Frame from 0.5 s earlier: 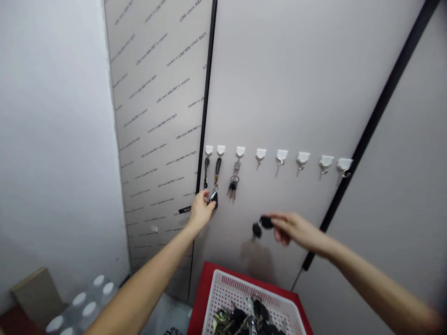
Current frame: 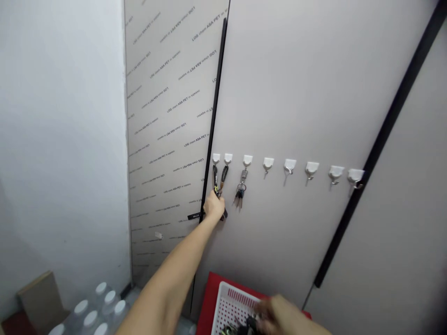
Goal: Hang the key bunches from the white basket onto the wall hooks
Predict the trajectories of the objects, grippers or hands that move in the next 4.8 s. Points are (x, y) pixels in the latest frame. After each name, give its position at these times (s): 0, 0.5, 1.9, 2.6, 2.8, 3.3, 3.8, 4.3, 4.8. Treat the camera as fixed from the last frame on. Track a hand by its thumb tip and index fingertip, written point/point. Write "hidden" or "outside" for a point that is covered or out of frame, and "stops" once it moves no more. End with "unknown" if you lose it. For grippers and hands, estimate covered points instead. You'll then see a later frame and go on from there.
lanyard key bunch with pale green charm and neon yellow tag: (215, 190) (211, 191) (243, 320) (264, 326) (264, 326) (264, 326) (259, 319) (260, 323) (243, 297)
black car key fob with braided leather strap: (221, 194) (220, 189) hidden outside stops
left hand: (221, 198)/(216, 195) (217, 175)/(220, 178) outside (255, 232)/(266, 265) (258, 232)/(268, 267) (258, 242)/(265, 277) (258, 328)/(255, 311) (258, 334)/(261, 317) (245, 302)/(244, 298)
right hand: (263, 315)/(257, 319) (242, 175)/(239, 179) (300, 334)/(288, 332) (306, 253)/(302, 287) (303, 245)/(301, 281) (289, 251)/(290, 286) (265, 314)/(262, 315) (270, 324)/outside outside

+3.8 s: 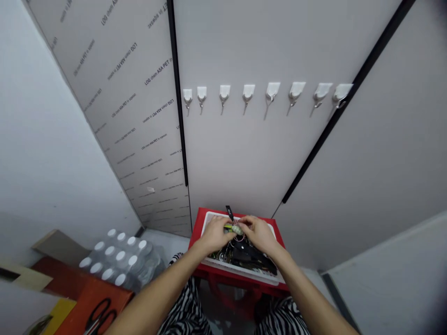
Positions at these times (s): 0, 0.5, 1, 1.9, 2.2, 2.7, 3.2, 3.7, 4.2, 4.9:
lanyard key bunch with pale green charm and neon yellow tag: (234, 228) (235, 230) (223, 218) (234, 214) (220, 203) (191, 157) stops
left hand: (234, 234)/(233, 224) (234, 237)/(237, 227) (225, 221)/(225, 218) (238, 208)/(242, 211) (220, 174)/(224, 179) (183, 120)/(188, 124) unknown
right hand: (239, 224)/(238, 226) (243, 230)/(240, 236) (245, 251)/(245, 249) (242, 194)/(238, 190) (222, 160)/(223, 156) (183, 110)/(187, 112) (185, 120)/(187, 120) (222, 195)/(221, 192) (243, 263)/(239, 249) (239, 260)/(234, 247)

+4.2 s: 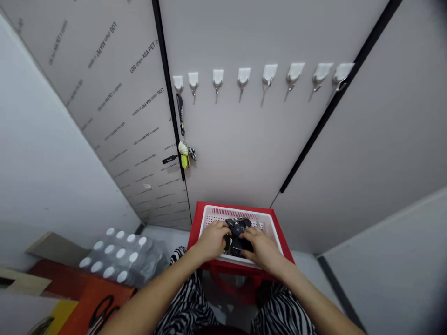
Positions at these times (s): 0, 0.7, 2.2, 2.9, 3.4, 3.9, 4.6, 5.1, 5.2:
black car key fob with braided leather strap: hidden hidden (243, 226) (234, 202) (196, 140) (197, 117) (197, 142) stops
left hand: (223, 239)/(233, 236) (221, 232)/(226, 232) (228, 201)/(233, 203) (233, 188)/(239, 196) (193, 114)/(200, 122) unknown
right hand: (244, 253)/(239, 240) (240, 251)/(234, 238) (262, 219)/(259, 214) (234, 179)/(234, 179) (188, 96)/(190, 99) (192, 106)/(195, 108) (239, 232)/(236, 229) (235, 238)/(233, 232) (235, 239)/(233, 232)

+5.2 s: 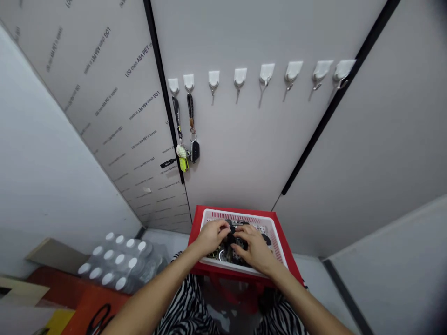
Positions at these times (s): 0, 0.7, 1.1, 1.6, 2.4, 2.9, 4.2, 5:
small ring of black-headed keys: hidden (233, 233) (232, 237) (229, 230) (232, 222) (231, 207) (212, 112) (212, 112)
left hand: (228, 231)/(231, 233) (228, 226)/(230, 226) (233, 230)/(232, 227) (217, 226)/(220, 224) (229, 229)/(229, 219) (231, 210)/(232, 204) (200, 134)/(207, 140) (230, 239)/(231, 230)
right hand: (234, 245)/(232, 238) (240, 237)/(236, 237) (239, 239)/(235, 233) (239, 229)/(235, 225) (239, 212)/(239, 216) (233, 195)/(235, 201) (226, 124)/(223, 123) (239, 239)/(237, 235)

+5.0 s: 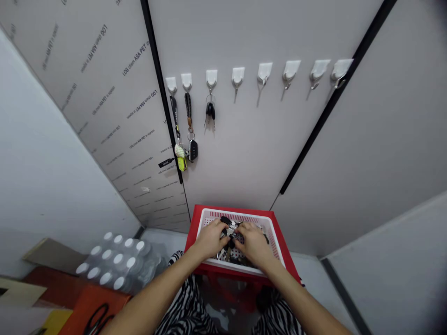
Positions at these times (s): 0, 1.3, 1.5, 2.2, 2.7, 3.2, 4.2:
key bunch with long silver clip: (231, 233) (237, 231) (233, 221) (237, 120) (234, 128) (232, 124) (232, 124)
left hand: (228, 238)/(229, 230) (236, 223)/(243, 226) (237, 209)/(242, 210) (237, 103)/(240, 115) (231, 122)/(231, 130) (226, 213)/(228, 211) (231, 232)/(232, 225)
right hand: (237, 238)/(235, 235) (234, 215)/(234, 218) (234, 201)/(235, 205) (232, 86)/(240, 87) (234, 105)/(238, 107) (239, 218)/(236, 217) (237, 233)/(235, 227)

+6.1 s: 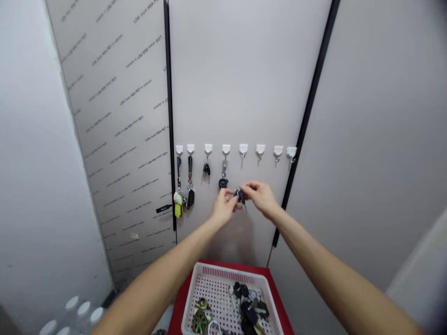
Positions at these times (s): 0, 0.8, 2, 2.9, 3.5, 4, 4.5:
ring of several black-headed keys: (240, 196) (243, 168) stops
large bunch of black keys and fobs with silver ring and clasp: (249, 314) (249, 314) (244, 316) (242, 313) (238, 290) (234, 290) (240, 293)
left hand: (237, 198)/(234, 195) (239, 172)/(236, 169) (221, 310)/(225, 304) (241, 317)/(244, 293) (234, 287)/(239, 278) (234, 266)/(235, 271) (240, 274)/(243, 274)
right hand: (242, 188)/(242, 191) (247, 162)/(244, 163) (250, 306)/(245, 309) unknown

